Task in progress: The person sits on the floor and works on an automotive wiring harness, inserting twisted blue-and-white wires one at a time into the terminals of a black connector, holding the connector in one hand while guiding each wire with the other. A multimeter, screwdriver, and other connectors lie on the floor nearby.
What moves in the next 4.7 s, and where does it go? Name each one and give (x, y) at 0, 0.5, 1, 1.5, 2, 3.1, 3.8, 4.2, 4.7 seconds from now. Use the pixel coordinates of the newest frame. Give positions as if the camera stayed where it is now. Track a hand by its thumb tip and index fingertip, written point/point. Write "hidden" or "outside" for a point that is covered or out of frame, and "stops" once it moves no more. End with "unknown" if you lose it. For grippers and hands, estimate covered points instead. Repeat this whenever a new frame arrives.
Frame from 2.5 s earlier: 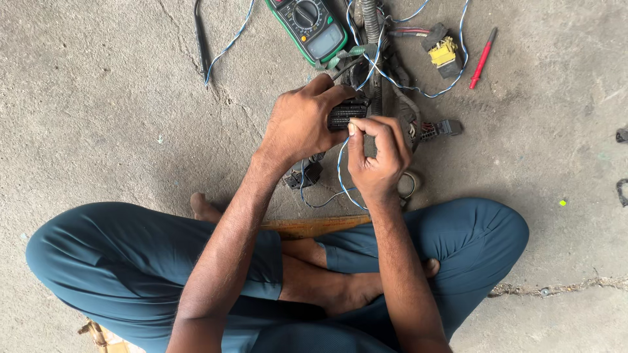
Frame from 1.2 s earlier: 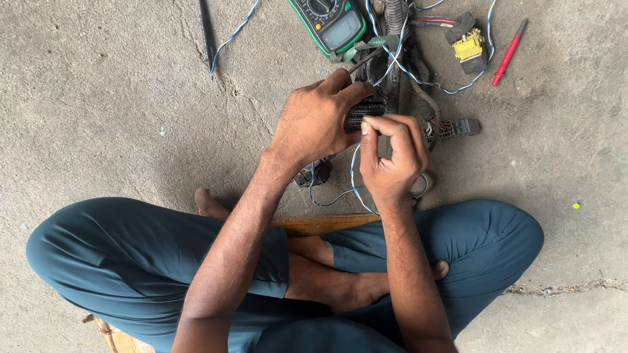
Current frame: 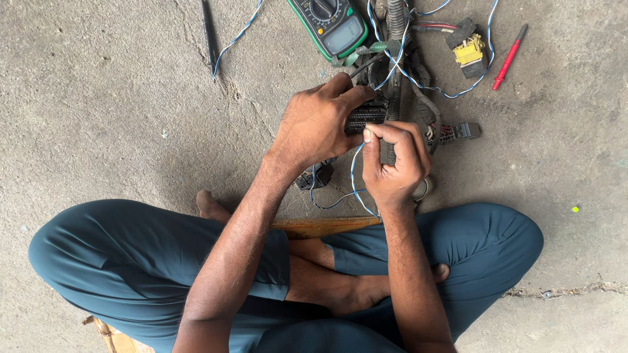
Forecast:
left hand: (367, 136)/(368, 91) (363, 137)/(366, 93) (362, 135)/(367, 92) (359, 135)/(368, 92) (357, 135)/(367, 92) (360, 136)/(367, 92) (358, 132)/(368, 91) (355, 130)/(368, 92) (359, 136)/(368, 93)

